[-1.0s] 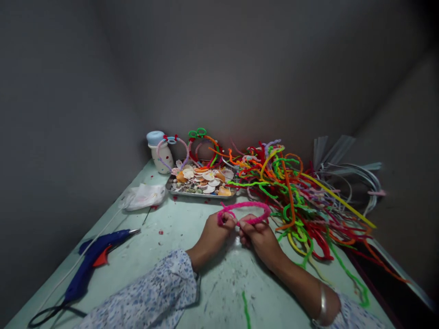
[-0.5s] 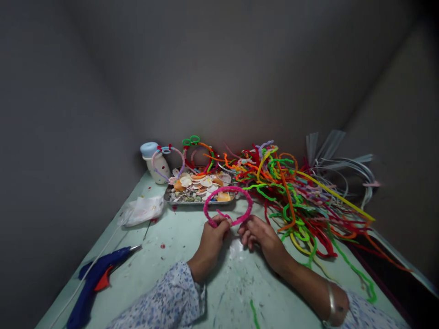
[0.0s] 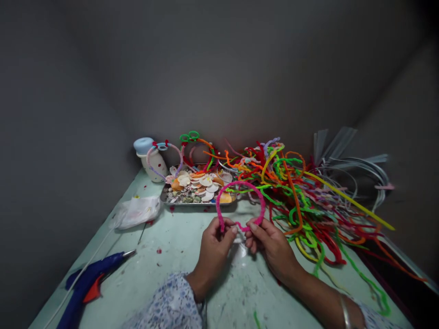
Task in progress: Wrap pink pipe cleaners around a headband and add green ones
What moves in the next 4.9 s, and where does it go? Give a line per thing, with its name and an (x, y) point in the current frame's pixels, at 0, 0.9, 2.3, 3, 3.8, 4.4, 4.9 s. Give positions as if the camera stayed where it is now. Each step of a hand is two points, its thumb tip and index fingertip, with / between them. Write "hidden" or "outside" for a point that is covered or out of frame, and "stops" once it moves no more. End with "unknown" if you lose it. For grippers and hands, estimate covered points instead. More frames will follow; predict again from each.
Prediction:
headband wrapped in pink pipe cleaner: (241, 184) (247, 197) (250, 200) (250, 199) (246, 199) stops
left hand: (236, 227)/(235, 229) (239, 234)/(244, 230) (237, 232)/(243, 231) (239, 230)/(243, 233) (239, 231)/(241, 240) stops

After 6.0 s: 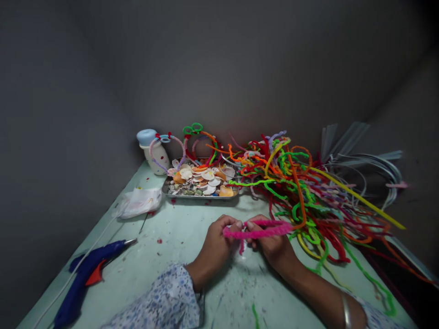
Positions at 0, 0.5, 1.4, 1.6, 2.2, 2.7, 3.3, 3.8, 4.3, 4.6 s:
headband wrapped in pink pipe cleaner: (258, 234) (251, 222) (254, 204) (253, 205) (251, 213) (249, 218) (252, 221) (251, 225) stops
right hand: (247, 223)/(248, 231) (246, 224)/(247, 238) (247, 220)/(249, 235) (247, 221)/(249, 235) (246, 223)/(248, 239) (245, 224)/(244, 238) (245, 222)/(248, 238) stops

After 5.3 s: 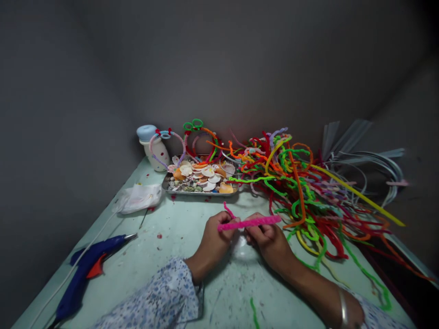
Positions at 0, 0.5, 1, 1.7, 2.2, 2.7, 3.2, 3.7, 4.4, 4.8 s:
headband wrapped in pink pipe cleaner: (250, 223) (249, 227) (235, 181) (243, 190) (242, 196) (243, 200) (245, 205) (248, 211) (249, 219) (253, 205)
left hand: (239, 222)/(236, 229) (241, 219)/(237, 231) (234, 214)/(234, 221) (232, 217)/(235, 216) (232, 215)/(237, 214) (231, 215)/(236, 215) (231, 214)/(236, 216) (232, 215)/(237, 217) (232, 218)/(238, 221) (236, 213)/(236, 218)
right hand: (246, 223)/(247, 235) (246, 225)/(245, 234) (238, 212)/(239, 221) (238, 209)/(239, 224) (238, 209)/(239, 223) (238, 210)/(238, 224) (239, 211)/(239, 224) (242, 213)/(241, 227) (244, 216)/(245, 224) (244, 210)/(245, 225)

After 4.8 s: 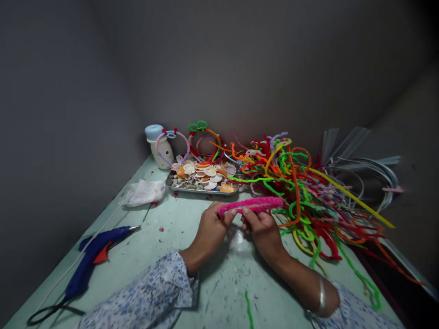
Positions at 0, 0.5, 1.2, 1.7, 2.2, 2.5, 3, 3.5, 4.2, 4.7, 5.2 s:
headband wrapped in pink pipe cleaner: (251, 203) (249, 197) (248, 201) (244, 196) (245, 201) (244, 195) (248, 203) (248, 193) (247, 196) (246, 199) (244, 211)
left hand: (235, 210)/(235, 214) (236, 210)/(236, 221) (234, 211)/(233, 219) (234, 212)/(233, 222) (234, 212)/(236, 224) (233, 214)/(232, 226) (239, 223)/(243, 222) (237, 216)/(236, 218) (235, 214)/(235, 215) (236, 214)/(235, 214) (235, 215)/(232, 217)

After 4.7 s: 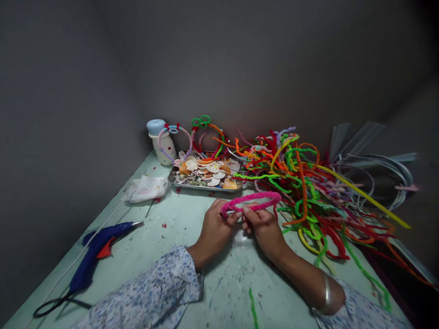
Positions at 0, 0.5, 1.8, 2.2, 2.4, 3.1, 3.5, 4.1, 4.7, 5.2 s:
headband wrapped in pink pipe cleaner: (251, 196) (249, 209) (245, 200) (249, 196) (251, 189) (253, 196) (251, 192) (253, 201) stops

